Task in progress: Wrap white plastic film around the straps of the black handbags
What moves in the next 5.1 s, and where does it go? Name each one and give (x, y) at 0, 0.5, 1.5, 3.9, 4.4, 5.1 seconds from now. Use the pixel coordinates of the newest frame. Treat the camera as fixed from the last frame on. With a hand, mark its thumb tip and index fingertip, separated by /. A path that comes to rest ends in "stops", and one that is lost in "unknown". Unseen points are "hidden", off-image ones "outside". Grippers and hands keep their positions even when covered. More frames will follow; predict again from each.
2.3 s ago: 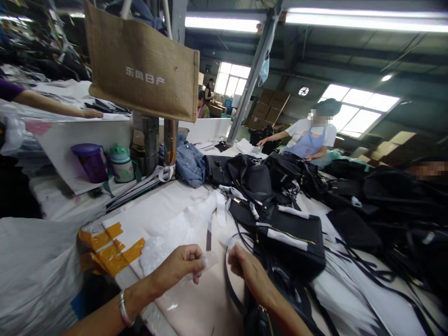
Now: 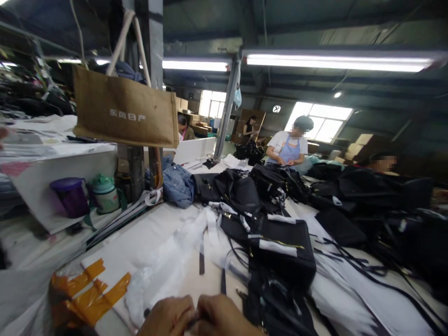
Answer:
black handbag with gold zipper: (277, 306) (282, 328) hidden outside outside outside
clear plastic sleeve: (194, 319) (191, 316) (202, 294) hidden hidden outside
left hand: (198, 311)/(189, 330) (194, 312)/(189, 331) (164, 212)/(162, 216) unknown
right hand: (198, 329)/(200, 322) outside/(192, 328) unknown

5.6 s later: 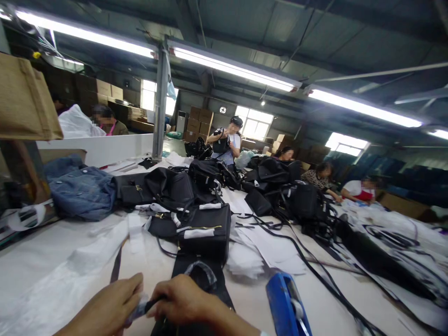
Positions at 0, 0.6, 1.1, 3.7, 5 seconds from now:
black handbag with gold zipper: (199, 313) outside (197, 327) (204, 267) outside
clear plastic sleeve: outside outside (110, 331) (186, 283) outside
right hand: (154, 316)/(153, 310) (174, 287)/(173, 291) (196, 277)/(197, 277) (196, 288)/(193, 283) (209, 283)/(205, 278)

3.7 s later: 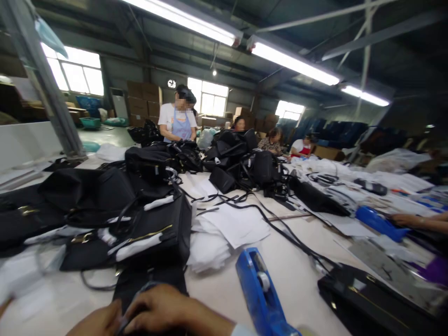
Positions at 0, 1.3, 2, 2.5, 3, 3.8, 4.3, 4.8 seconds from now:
black handbag with gold zipper: (150, 289) outside outside hidden hidden outside outside outside
clear plastic sleeve: (125, 323) outside outside outside (61, 311) (142, 250) (133, 254) (133, 254)
right hand: (136, 329)/(131, 322) (162, 304)/(155, 301) outside (126, 314)/(111, 318) outside (141, 219)/(156, 214) outside/(180, 334) (218, 273)/(221, 273)

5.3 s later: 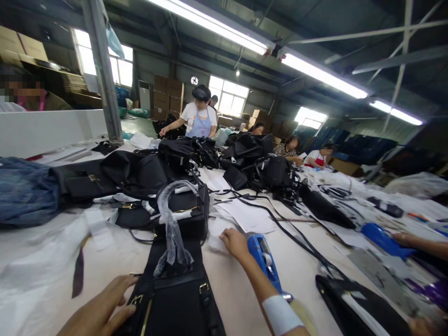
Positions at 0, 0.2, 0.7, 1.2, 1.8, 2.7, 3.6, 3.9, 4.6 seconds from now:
black handbag with gold zipper: (174, 303) (196, 279) (196, 279) (196, 279) outside hidden outside outside outside
white wrapping sheet: (218, 243) (220, 237) (250, 226) (244, 247) (88, 305) (76, 292) (102, 301) (107, 309) (104, 324)
left hand: (142, 297)/(147, 278) (200, 263)/(206, 246) (229, 247)/(232, 232) (235, 234)/(232, 241) (100, 286)/(109, 284) (79, 287)/(90, 288) (102, 310)/(127, 289) (99, 327)/(123, 309) (102, 328)/(134, 292)
right hand: (222, 237)/(223, 237) (230, 233)/(229, 235) (264, 234)/(260, 232) (267, 247)/(262, 246) (143, 285)/(151, 287) unknown

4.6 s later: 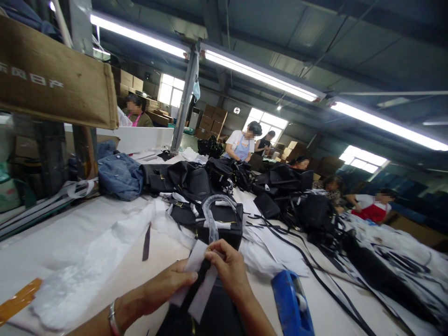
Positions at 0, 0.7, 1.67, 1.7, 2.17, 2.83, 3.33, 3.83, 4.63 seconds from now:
black handbag with gold zipper: (206, 317) (212, 320) (206, 319) (207, 318) (207, 320) (211, 329) (208, 330) (224, 332) outside
white wrapping sheet: (197, 277) (206, 274) (210, 260) (210, 260) (214, 268) (221, 273) (223, 282) (224, 286) (220, 286)
left hand: (199, 277)/(210, 266) (213, 265)/(215, 272) (219, 270)/(218, 269) (218, 269)/(218, 269) (219, 270)/(219, 269) (214, 292)/(230, 287) (229, 285)/(220, 280) (233, 288)/(221, 281) (229, 284)/(220, 280)
right hand: (210, 254)/(209, 255) (225, 255)/(220, 249) (219, 261)/(223, 272) (220, 262)/(222, 271) (225, 263)/(225, 276) (235, 270)/(229, 282) (237, 287)/(235, 288) (320, 332)/outside outside

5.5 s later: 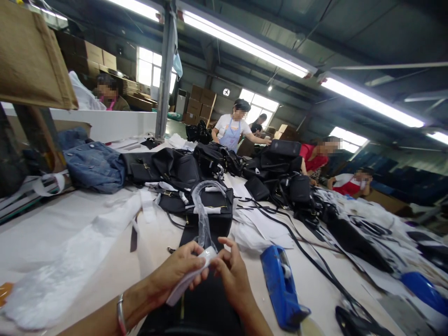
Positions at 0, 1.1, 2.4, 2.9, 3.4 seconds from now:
black handbag with gold zipper: (199, 308) (182, 327) hidden hidden (206, 302)
white wrapping sheet: (194, 271) (180, 265) hidden hidden (188, 272)
left hand: (208, 258)/(204, 258) (183, 258)/(190, 269) unknown
right hand: (215, 258)/(218, 242) (184, 266)/(184, 261) (307, 301)/(311, 313) unknown

